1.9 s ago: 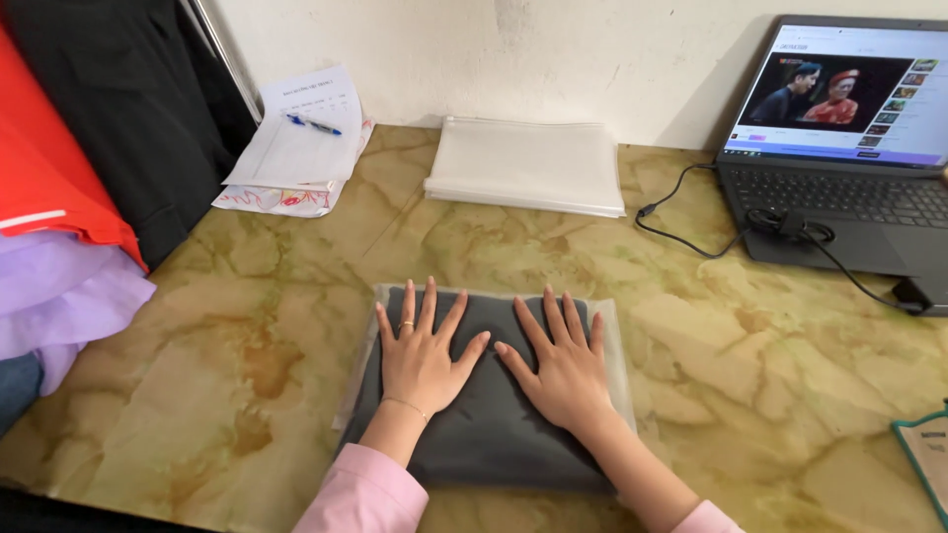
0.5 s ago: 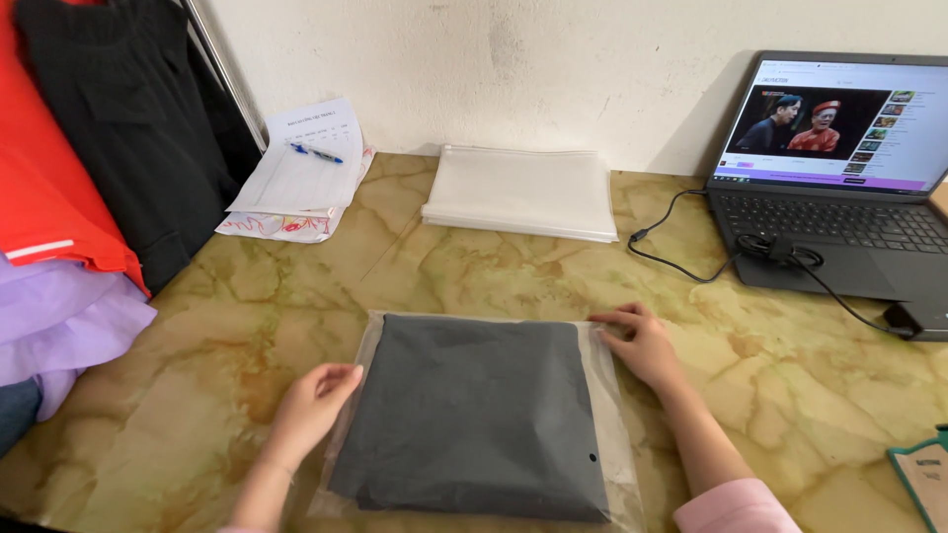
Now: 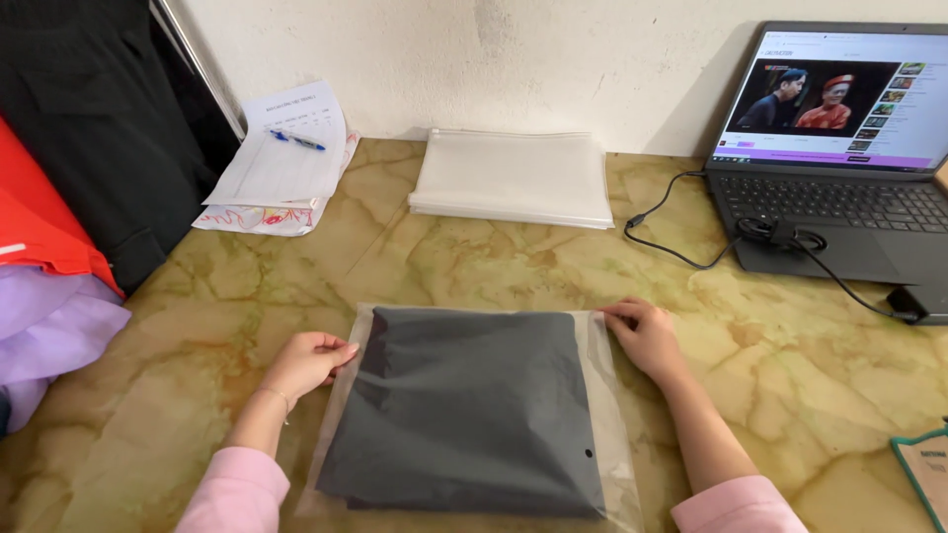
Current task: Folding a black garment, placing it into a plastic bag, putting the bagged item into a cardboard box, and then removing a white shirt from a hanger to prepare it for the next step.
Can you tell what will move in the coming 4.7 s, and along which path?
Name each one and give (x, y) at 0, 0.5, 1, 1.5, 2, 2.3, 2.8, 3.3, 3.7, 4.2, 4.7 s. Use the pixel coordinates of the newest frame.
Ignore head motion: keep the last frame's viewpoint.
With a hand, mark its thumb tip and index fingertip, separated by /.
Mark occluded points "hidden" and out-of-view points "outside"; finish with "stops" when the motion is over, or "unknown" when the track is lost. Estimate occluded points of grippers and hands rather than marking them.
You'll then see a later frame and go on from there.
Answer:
black garment in clear plastic bag: (471, 412) (467, 411) (450, 411) (303, 423) (280, 420) (291, 414) (283, 401) (283, 401) (283, 401) (283, 401) (295, 439)
left hand: (355, 350)/(348, 351) (344, 379)/(338, 392) (314, 409)/(302, 406) (160, 420)/(154, 420) (132, 423)/(134, 425) (175, 389)/(143, 380) (458, 361)/(435, 306) (495, 331)/(516, 309) (509, 360)/(522, 337) (372, 388)/(373, 363) (211, 443)/(209, 446)
right hand: (605, 317)/(599, 310) (601, 312)/(602, 329) (610, 320)/(615, 338) (614, 324)/(617, 342) (619, 329)/(621, 343) (618, 325)/(624, 324) (619, 311)/(617, 317) (626, 301)/(626, 306) (656, 355)/(657, 362) (620, 427)/(615, 433) (473, 474)/(476, 478)

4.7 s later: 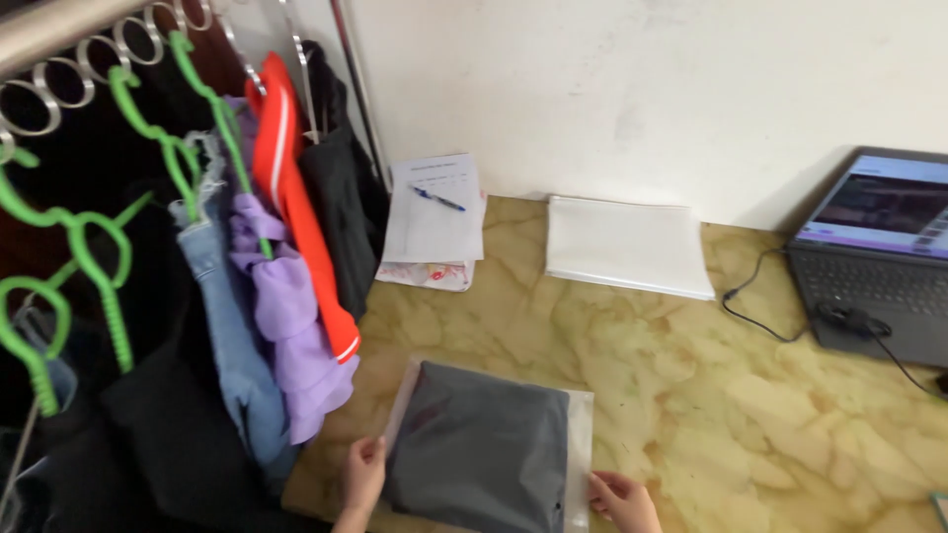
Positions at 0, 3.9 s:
black garment in clear plastic bag: (481, 449) outside
left hand: (383, 438)/(375, 438) outside

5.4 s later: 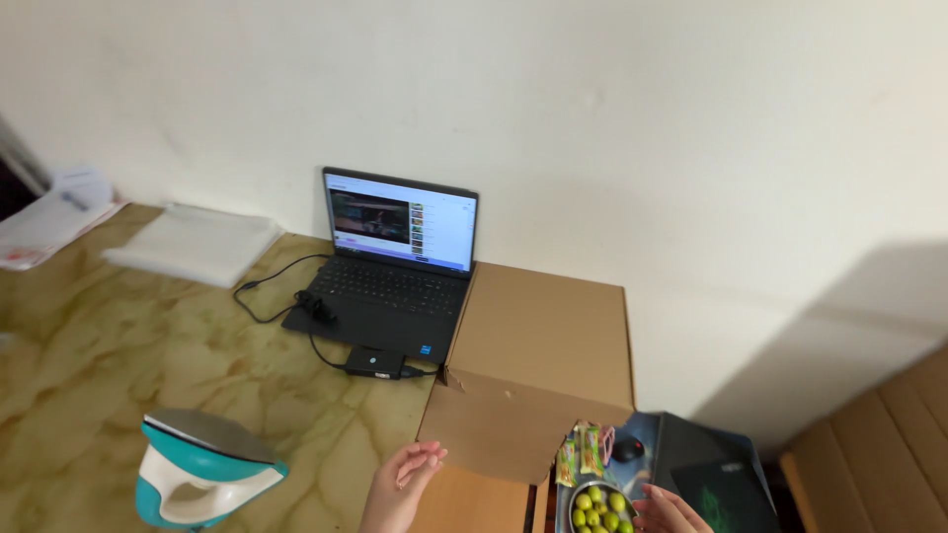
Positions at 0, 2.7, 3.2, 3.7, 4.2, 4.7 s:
brown cardboard box with hinged lid: (542, 338) outside outside outside outside outside
right hand: (655, 492)/(642, 488) outside outside outside outside outside

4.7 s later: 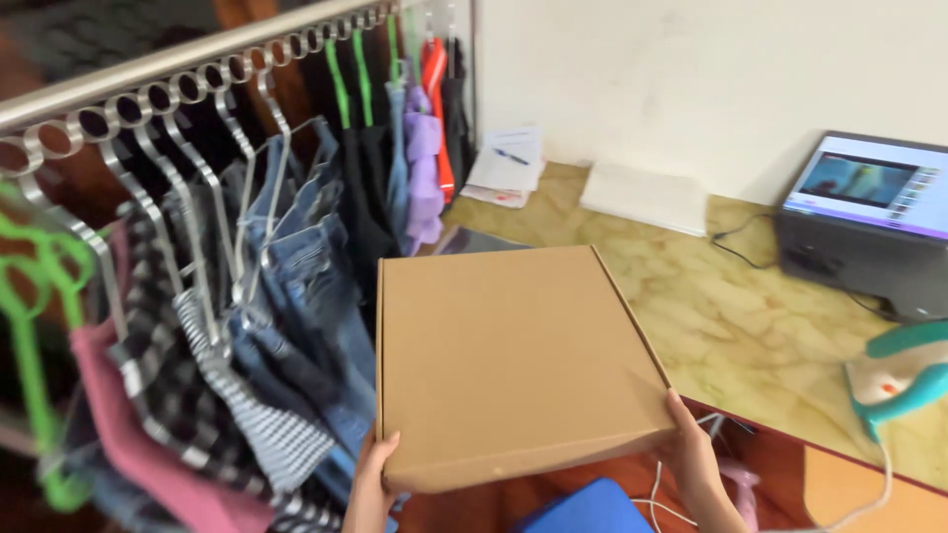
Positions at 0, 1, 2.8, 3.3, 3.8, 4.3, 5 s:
black garment in clear plastic bag: (477, 244) (477, 244) (477, 244) (477, 244) (477, 244) (477, 244) (491, 304)
brown cardboard box with hinged lid: (515, 363) (642, 313) (657, 304) (652, 246) (644, 271) (676, 255) (676, 255)
left hand: (395, 438)/(394, 407) (530, 284)/(527, 296) unknown
right hand: (668, 394)/(643, 404) (762, 382)/(753, 397) (736, 315)/(726, 329) (727, 315)/(729, 328) (729, 317)/(728, 333) (707, 276)/(719, 265) (544, 294)/(555, 286)

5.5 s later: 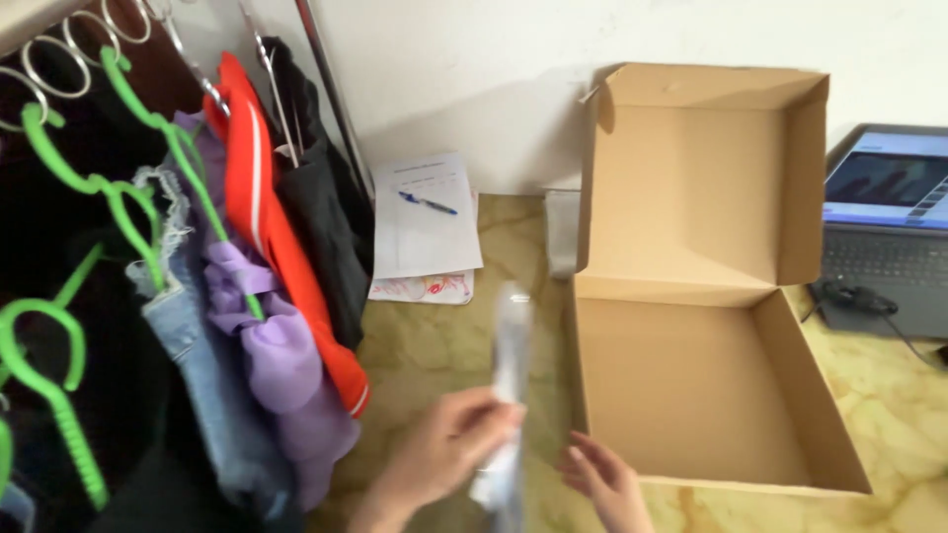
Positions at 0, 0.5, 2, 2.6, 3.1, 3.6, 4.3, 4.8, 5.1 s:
black garment in clear plastic bag: (508, 415) (692, 356) (645, 395) hidden hidden hidden hidden hidden hidden
brown cardboard box with hinged lid: (689, 341) (689, 341) (655, 327) (662, 393) (675, 401) (644, 405) (643, 407) (678, 401) (744, 320)
left hand: (517, 413)/(507, 440) (743, 322)/(733, 351) (616, 222)/(578, 212) (526, 422)/(540, 405) unknown
right hand: (575, 455)/(570, 436) (765, 393)/(706, 388) (802, 444)/(791, 438) (828, 450)/(797, 444) (892, 438)/(869, 453) outside/(818, 483) (816, 477)/(796, 480) (895, 449)/(886, 409) (944, 373)/(937, 363)

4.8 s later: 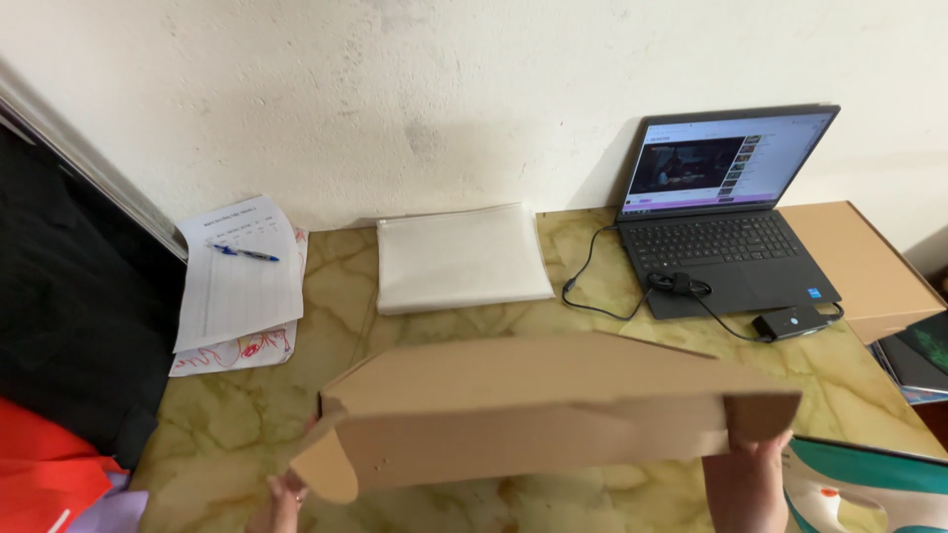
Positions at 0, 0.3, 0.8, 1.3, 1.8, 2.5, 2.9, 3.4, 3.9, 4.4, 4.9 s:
brown cardboard box with hinged lid: (541, 415) (519, 348) (487, 311) (483, 307) (485, 303) (480, 301) (484, 299) (485, 301) (484, 306) (482, 315) (494, 376)
right hand: (716, 434)/(706, 394) (700, 369)/(700, 358) (660, 275)/(656, 257) (655, 270)/(650, 253) (653, 268)/(650, 256) (650, 265)/(649, 254) (677, 220)/(661, 205) (696, 223)/(665, 202) (683, 226)/(667, 209) (656, 259)/(634, 251) (680, 374)/(686, 302)

